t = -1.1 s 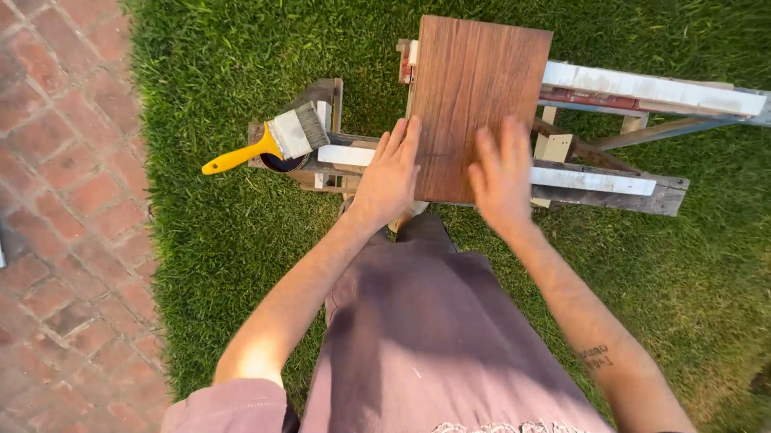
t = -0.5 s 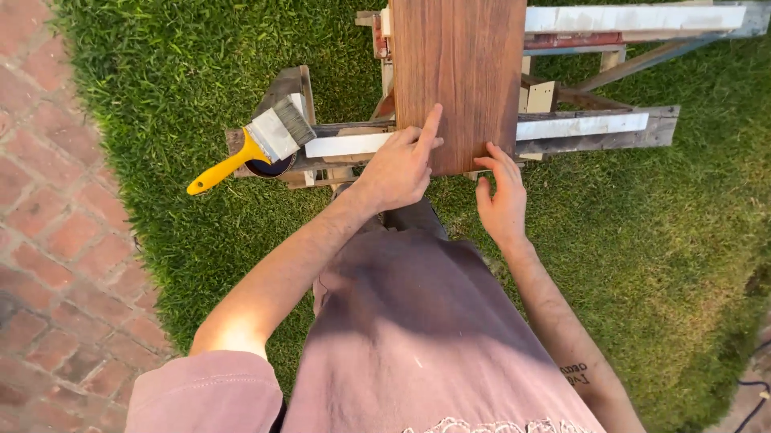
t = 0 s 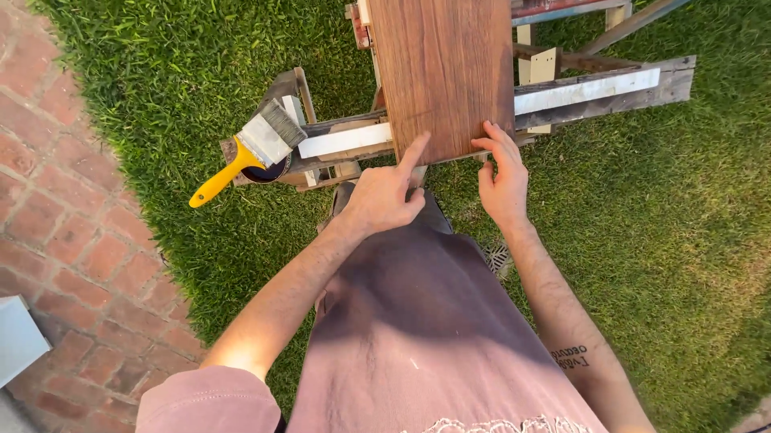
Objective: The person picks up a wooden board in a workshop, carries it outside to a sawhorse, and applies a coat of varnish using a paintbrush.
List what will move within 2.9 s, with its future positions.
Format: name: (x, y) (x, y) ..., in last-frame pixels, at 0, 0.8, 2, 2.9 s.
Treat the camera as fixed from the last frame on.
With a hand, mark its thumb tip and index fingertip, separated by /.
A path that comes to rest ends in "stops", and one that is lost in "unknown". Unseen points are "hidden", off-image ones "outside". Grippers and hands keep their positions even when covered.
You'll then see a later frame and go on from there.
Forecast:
paintbrush with yellow handle: (249, 152) (249, 152) (173, 156) (223, 160)
left hand: (418, 196)/(429, 134) (330, 223)/(336, 199) (103, 178)/(134, 165) (201, 154)/(207, 155)
right hand: (492, 161)/(475, 139) (510, 174)/(538, 139) (509, 196)/(536, 175) (513, 220)/(537, 205)

